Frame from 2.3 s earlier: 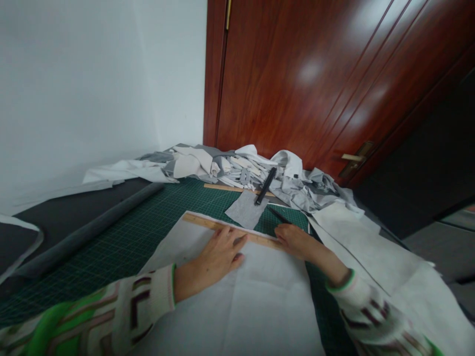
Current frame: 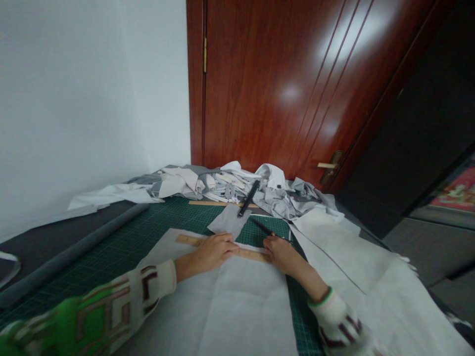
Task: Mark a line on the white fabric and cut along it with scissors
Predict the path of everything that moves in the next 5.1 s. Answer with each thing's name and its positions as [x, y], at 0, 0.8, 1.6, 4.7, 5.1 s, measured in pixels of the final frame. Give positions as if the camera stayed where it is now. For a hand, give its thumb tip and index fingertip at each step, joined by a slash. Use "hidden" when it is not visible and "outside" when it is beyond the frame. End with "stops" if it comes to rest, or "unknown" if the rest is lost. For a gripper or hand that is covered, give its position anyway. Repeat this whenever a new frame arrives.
wooden ruler: [227, 249] [237, 247] [237, 248] [175, 220] [176, 221]
black tailor scissors: [264, 228] [264, 228] [264, 228] hidden [277, 238]
left hand: [233, 251]/[238, 253] [242, 251]/[249, 251] [244, 251]/[249, 250] [190, 223]/[191, 219] [189, 228]/[193, 216]

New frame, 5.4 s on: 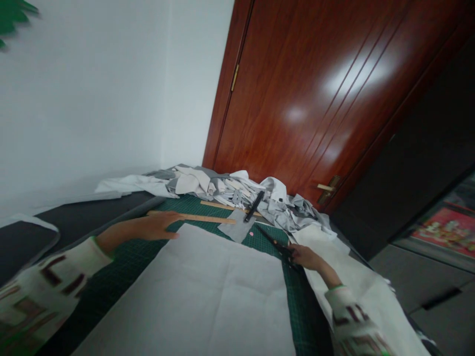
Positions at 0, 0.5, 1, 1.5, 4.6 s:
black tailor scissors: [279, 247] [279, 250] [297, 256] [267, 278] [349, 304]
left hand: [175, 232]/[185, 219] [164, 248]/[170, 235] [190, 243]/[192, 230] [208, 294]/[216, 262] unknown
right hand: [289, 258]/[286, 252] [292, 262]/[290, 256] [298, 265]/[297, 263] [257, 317]/[252, 304] [319, 313]/[325, 333]

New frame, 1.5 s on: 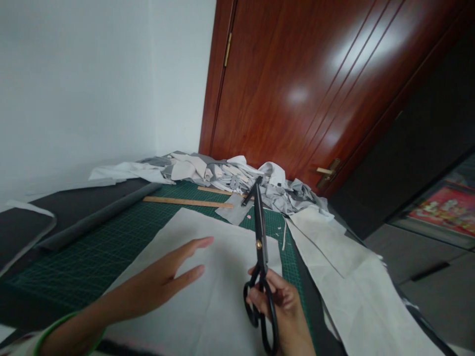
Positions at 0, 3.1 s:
black tailor scissors: [260, 255] [339, 277]
right hand: [248, 289]/[245, 278] [310, 285]/[315, 302]

